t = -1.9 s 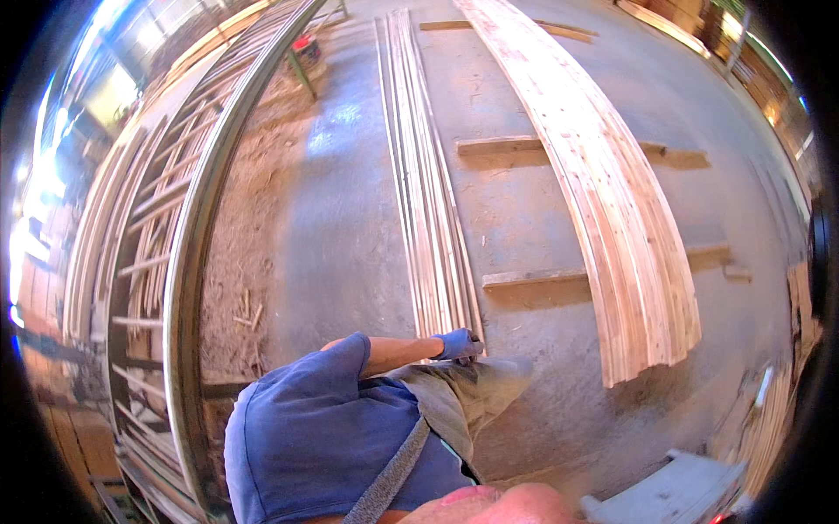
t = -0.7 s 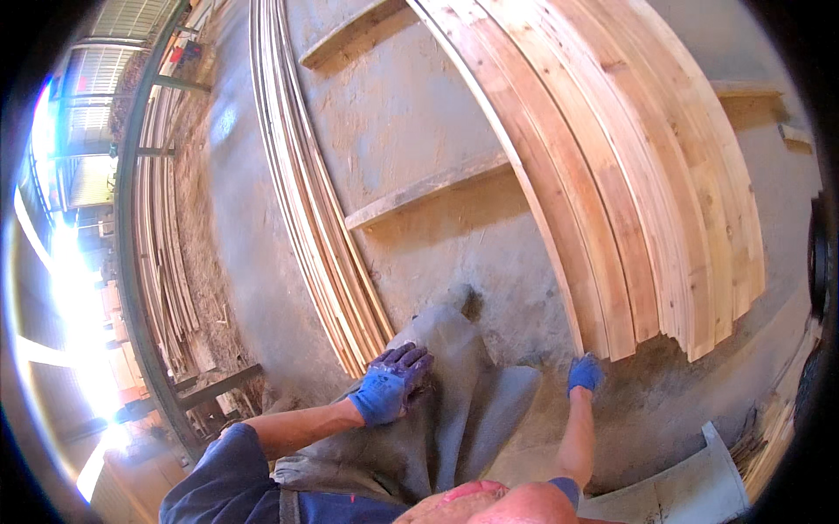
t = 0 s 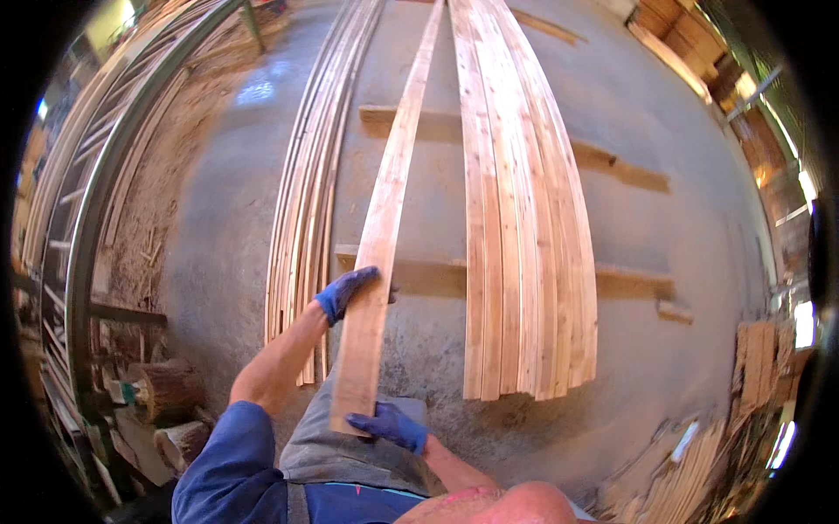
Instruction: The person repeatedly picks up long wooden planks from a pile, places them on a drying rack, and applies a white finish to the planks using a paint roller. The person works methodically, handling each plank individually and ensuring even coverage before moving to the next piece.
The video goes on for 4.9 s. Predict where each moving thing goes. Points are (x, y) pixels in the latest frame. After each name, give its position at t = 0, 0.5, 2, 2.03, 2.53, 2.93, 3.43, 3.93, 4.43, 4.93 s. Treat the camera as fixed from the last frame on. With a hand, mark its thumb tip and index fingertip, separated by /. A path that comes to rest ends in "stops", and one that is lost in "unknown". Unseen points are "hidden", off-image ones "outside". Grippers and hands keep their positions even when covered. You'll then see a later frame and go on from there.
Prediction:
long wooden plank: (389, 196) (281, 208) (157, 134) (152, 137) (107, 133) (96, 151) (108, 152) (112, 152) (106, 152) (104, 149)
left hand: (375, 267)/(389, 279) (230, 435)/(230, 431) (129, 373)/(128, 375) (127, 371)/(126, 372) (81, 323)/(78, 328) (70, 298)/(65, 292) (80, 289)/(71, 284) (83, 301)/(77, 300) (75, 288)/(70, 288) (73, 282)/(70, 286)
right hand: (352, 424)/(351, 425) (286, 251)/(288, 263) (150, 144)/(158, 147) (145, 141)/(151, 144) (101, 125)/(107, 131) (96, 150)/(99, 153) (98, 164)/(105, 158) (96, 168)/(103, 165) (100, 165)/(107, 162) (97, 160)/(101, 154)

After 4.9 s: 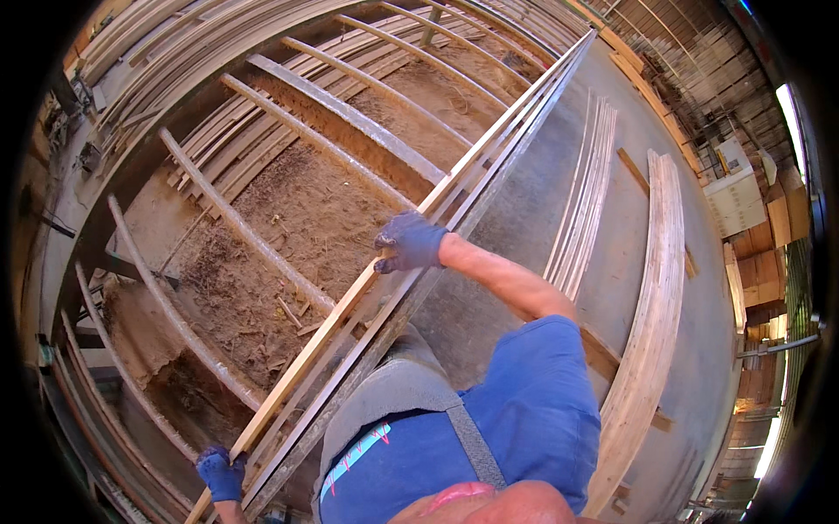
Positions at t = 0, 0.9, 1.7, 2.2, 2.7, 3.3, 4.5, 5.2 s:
long wooden plank: (400, 238) (436, 241) hidden hidden hidden hidden hidden hidden
bundle of long wooden planks: hidden hidden (603, 410) (603, 410) (603, 410) (603, 410) (576, 451) (595, 408)
left hand: (245, 459)/(228, 458) (272, 458)/(260, 454) (422, 478)/(428, 466) (454, 481)/(447, 474) (546, 491)/(540, 490) (555, 514)/(559, 506) outside outside
right hand: (381, 264)/(388, 249) (418, 262)/(419, 244) (501, 518)/(508, 507) outside outside (533, 517)/(529, 515) outside/(582, 520) (632, 415)/(622, 414)

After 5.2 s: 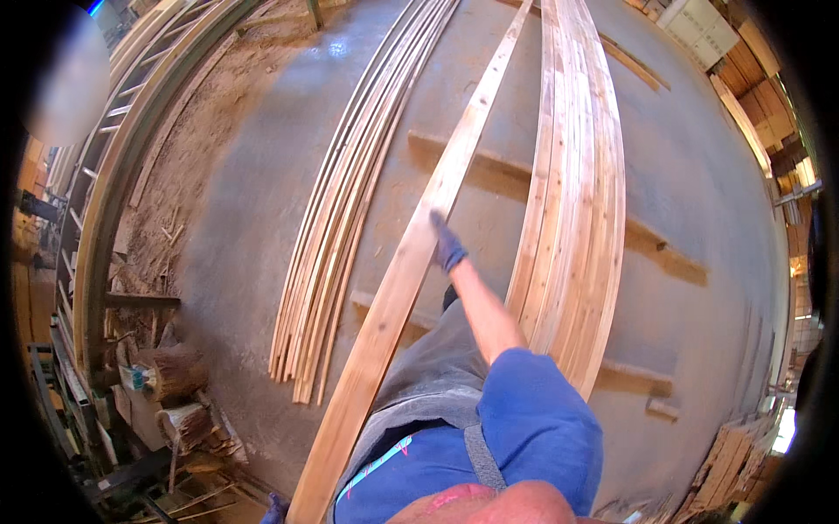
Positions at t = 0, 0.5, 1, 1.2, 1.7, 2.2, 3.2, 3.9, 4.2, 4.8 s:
bundle of long wooden planks: (419, 242) (439, 146) (432, 97) (429, 85) (446, 72) (445, 121) (410, 64) (281, 14) (252, 19) (223, 15)
left hand: (286, 478)/(296, 485) (431, 140)/(425, 162) (394, 119)/(384, 136) (367, 119)/(359, 136) (365, 63)/(365, 80) (399, 49)/(385, 73) (332, 40)/(316, 62) (211, 34)/(195, 43) (190, 32)/(175, 38) (165, 55)/(153, 55)
right hand: (430, 222)/(418, 228) (425, 215)/(414, 223) (469, 79)/(461, 96) (461, 41)/(456, 58) (450, 28)/(443, 37) (462, 23)/(451, 37) outside outside outside outside

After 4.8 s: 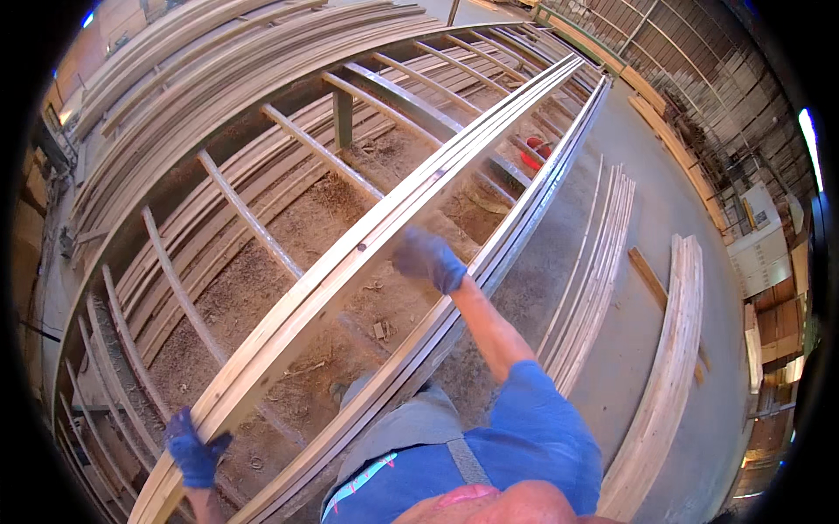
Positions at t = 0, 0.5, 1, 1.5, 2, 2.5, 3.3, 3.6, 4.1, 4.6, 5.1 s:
bundle of long wooden planks: (367, 245) (355, 259) (371, 254) (244, 388) (234, 375) (275, 365) (393, 250) (398, 296) (369, 335) (331, 401) (318, 413)
left hand: (228, 439)/(186, 408) (238, 417)/(202, 386) (246, 418)/(212, 396) (262, 400)/(228, 373) (246, 392)/(221, 371) (257, 424)/(220, 403) (284, 391)/(271, 374) (320, 423)/(287, 393) (321, 421)/(295, 399) (302, 419)/(276, 409) (310, 415)/(280, 407)
right hand: (419, 229)/(400, 236) (304, 319)/(286, 281) (323, 332)/(315, 298) (347, 301)/(328, 268) (328, 290)/(314, 260) (342, 330)/(317, 297) (312, 364)/(305, 335) (350, 391)/(328, 363) (342, 382)/(344, 349) (346, 377)/(360, 364) (341, 361)/(333, 352)

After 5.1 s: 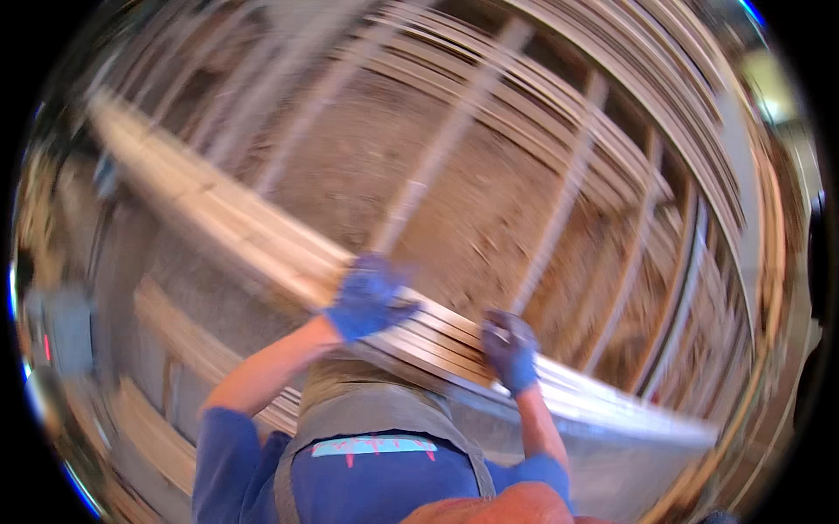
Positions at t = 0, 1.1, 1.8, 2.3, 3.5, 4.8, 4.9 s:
bundle of long wooden planks: (439, 327) (105, 120) (105, 120) (169, 125) (145, 120) (113, 116) (113, 116)
long knotty wooden plank: hidden hidden hidden (221, 140) (173, 117) (114, 110) (114, 110)
left hand: (421, 306)/(421, 270) (195, 376)/(197, 374) (101, 169)/(102, 162) (133, 108)/(132, 97) (139, 108)/(142, 97) (111, 231)/(116, 235) (112, 238)/(118, 241)
right hand: (491, 328)/(498, 316) (106, 204)/(111, 197) (150, 95)/(166, 94) (151, 130)/(171, 138) (173, 114)/(184, 114) (91, 119)/(93, 115) (93, 122)/(95, 119)

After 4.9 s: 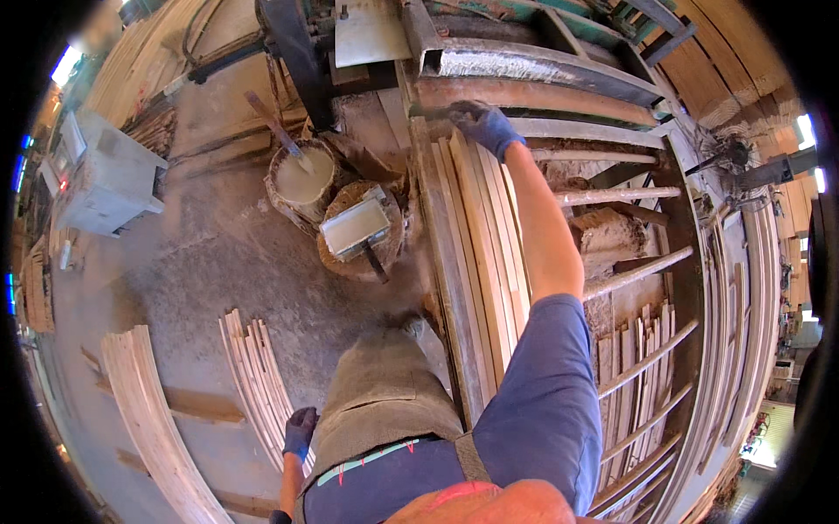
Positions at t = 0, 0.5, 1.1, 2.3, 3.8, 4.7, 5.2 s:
long knotty wooden plank: (522, 262) (522, 262) (522, 262) (576, 470) hidden hidden hidden
left hand: (314, 412)/(315, 410) (293, 345)/(300, 346) (498, 287)/(522, 258) (583, 248)/(622, 249) (256, 403)/(251, 394) (165, 403)/(173, 405) (138, 384)/(144, 390)
right hand: (455, 120)/(458, 111) (452, 131)/(460, 125) (576, 427)/(572, 431) (588, 497)/(587, 491) (337, 294)/(339, 290) (115, 330)/(116, 329) (152, 358)/(155, 357)

